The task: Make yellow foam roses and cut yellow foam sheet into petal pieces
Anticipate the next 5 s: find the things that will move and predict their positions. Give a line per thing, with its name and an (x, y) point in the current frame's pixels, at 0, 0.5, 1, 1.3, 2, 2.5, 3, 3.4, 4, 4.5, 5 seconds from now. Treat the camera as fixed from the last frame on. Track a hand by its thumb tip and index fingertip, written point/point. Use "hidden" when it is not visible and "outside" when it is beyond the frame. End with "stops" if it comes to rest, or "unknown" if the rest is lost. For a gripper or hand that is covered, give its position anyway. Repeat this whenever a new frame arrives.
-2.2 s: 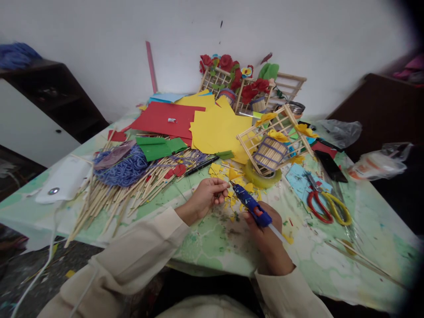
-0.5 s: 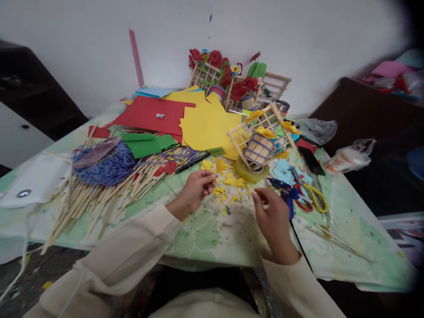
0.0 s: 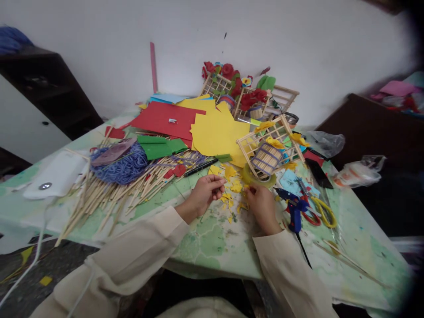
yellow foam rose on a wire stem: (229, 173) (230, 175) (231, 176) (231, 177) (233, 178) (235, 177) (235, 177) (239, 178) (239, 176) (241, 178) (241, 180)
yellow foam petal: (246, 187) (234, 183) (233, 180) (233, 180) (235, 180) (237, 179) (237, 181) (240, 182) (241, 179) (243, 181) (242, 183)
left hand: (227, 181)/(224, 183) (229, 183)/(226, 185) (230, 185)/(227, 187) (230, 185)/(227, 188) (232, 185)/(228, 189) (232, 185)/(228, 188) (232, 185)/(227, 180) (234, 187)/(230, 184) (235, 187)/(231, 188) (238, 189)/(233, 191) (237, 191)/(229, 189)
right hand: (248, 189)/(246, 192) (237, 186)/(235, 188) (233, 182)/(231, 185) (233, 183)/(232, 187) (235, 183)/(235, 187) (236, 183)/(240, 184) (236, 193)/(230, 190) (240, 194)/(233, 190) (239, 194)/(233, 186) (241, 191)/(236, 188) (246, 192)/(241, 190)

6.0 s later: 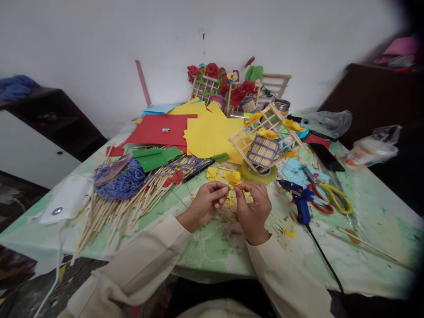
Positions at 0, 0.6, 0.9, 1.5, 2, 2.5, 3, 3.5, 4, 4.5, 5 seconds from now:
yellow foam rose on a wire stem: (233, 178) (233, 178) (232, 178) (234, 179) (233, 179) (233, 180) (232, 178) (234, 181) (234, 186) (225, 178) (222, 178)
yellow foam petal: (235, 180) (234, 180) (233, 180) (235, 181) (235, 181) (234, 182) (233, 180) (235, 184) (235, 189) hidden hidden
left hand: (230, 189)/(227, 191) (230, 189)/(227, 191) (230, 188)/(227, 190) (231, 191)/(228, 194) (230, 190)/(228, 194) (230, 195)/(228, 195) (229, 192)/(227, 193) (232, 192)/(228, 194) (231, 195)/(229, 196) (224, 187)/(221, 183) (222, 187)/(218, 182)
right hand: (238, 187)/(237, 191) (235, 188)/(234, 190) (237, 186)/(237, 190) (238, 187)/(238, 190) (234, 186)/(239, 186) (234, 186)/(244, 184) (233, 186)/(231, 189) (235, 188)/(233, 193) (237, 192)/(231, 193) (246, 181)/(247, 184) (247, 182)/(244, 183)

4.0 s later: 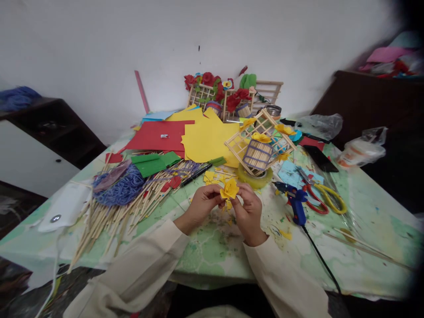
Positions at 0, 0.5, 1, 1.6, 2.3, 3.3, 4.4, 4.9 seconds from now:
yellow foam rose on a wire stem: (229, 189) (221, 181) (218, 182) (217, 187) (203, 168) (200, 163) (188, 158) (194, 161)
left hand: (227, 198)/(225, 199) (219, 190)/(217, 186) (218, 190)/(214, 185) (215, 191)/(211, 190) (206, 180)/(203, 176) (204, 173)/(200, 174) (195, 167)/(189, 169) (200, 169)/(195, 170)
right hand: (232, 195)/(227, 195) (241, 184)/(242, 186) (242, 184)/(240, 186) (243, 185)/(244, 186) (255, 186)/(259, 203) (229, 195)/(223, 184) (245, 189)/(241, 183) (262, 183)/(260, 174)

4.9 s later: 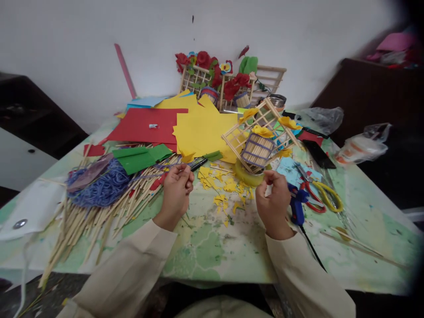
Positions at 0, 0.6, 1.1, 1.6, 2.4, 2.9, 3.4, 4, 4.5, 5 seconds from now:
yellow foam rose on a wire stem: (187, 158) (181, 156) (192, 161) (206, 164) (180, 152) (174, 151) (172, 151) (177, 153) (187, 155) (204, 163)
square yellow foam piece: hidden hidden hidden hidden (195, 179) (197, 178) (197, 205) (201, 210) stops
left hand: (193, 168)/(188, 168) (188, 166)/(184, 167) (197, 171)/(193, 171) (214, 184)/(206, 177) (193, 169)/(187, 166) (188, 166)/(182, 165) (184, 166)/(179, 164) (184, 164)/(183, 166) (194, 169)/(190, 169) (209, 181)/(204, 176)
right hand: (262, 183)/(261, 174) (211, 171)/(205, 167) (221, 173)/(210, 169) (211, 183)/(209, 175) (220, 179)/(217, 178) (202, 174)/(203, 174) (201, 201)/(202, 204) (214, 183)/(214, 184) (212, 177)/(212, 181) (219, 179)/(217, 176)

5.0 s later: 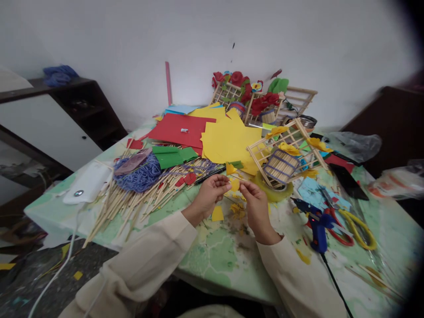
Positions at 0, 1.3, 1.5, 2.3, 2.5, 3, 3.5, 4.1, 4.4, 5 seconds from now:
yellow foam rose on a wire stem: (231, 169) (233, 173) (235, 174) (245, 185) (246, 186) (248, 186) (246, 186) (229, 167) (228, 165) (235, 169)
yellow foam petal: (235, 185) (243, 190) (249, 195) hidden hidden hidden hidden (251, 199) stops
left hand: (234, 186)/(228, 181) (235, 186)/(232, 189) (236, 186)/(233, 190) (242, 193)/(238, 197) (244, 195)/(239, 199) (245, 197)/(241, 201) (241, 197)/(240, 195) (230, 180)/(228, 180) (227, 177)/(226, 178) (233, 183)/(231, 183)
right hand: (242, 186)/(239, 184) (249, 193)/(246, 196) (249, 191)/(246, 192) (240, 193)/(239, 195) (240, 192)/(239, 192) (243, 192)/(241, 192) (241, 196)/(241, 191) (256, 186)/(252, 184) (281, 214)/(280, 216) (302, 229)/(312, 234)

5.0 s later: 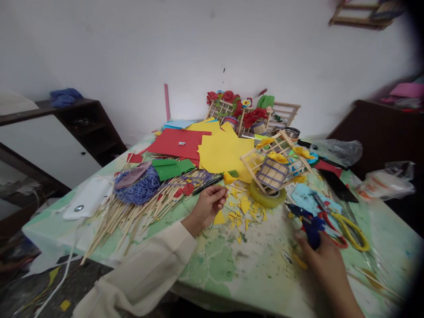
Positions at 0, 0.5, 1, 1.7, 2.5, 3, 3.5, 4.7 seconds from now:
blue hot glue gun: (309, 222) (312, 221) (276, 230) (257, 222) (259, 220) (316, 213) (315, 222) (311, 224)
yellow foam rose on a wire stem: (229, 178) (227, 193) (237, 188) (237, 190) (236, 189) (218, 171) (218, 172) (229, 181)
left hand: (227, 191)/(226, 191) (229, 201)/(226, 195) (236, 201)/(232, 199) (238, 204)/(233, 203) (236, 201)/(232, 200) (220, 185)/(218, 183) (220, 185)/(218, 183) (230, 195)/(227, 194)
right hand: (297, 233)/(307, 238) (302, 226)/(310, 243) (268, 235)/(273, 235) (250, 227)/(259, 231) (252, 224)/(260, 229) (309, 219)/(312, 220) (309, 233)/(327, 230) (248, 210)/(246, 216)

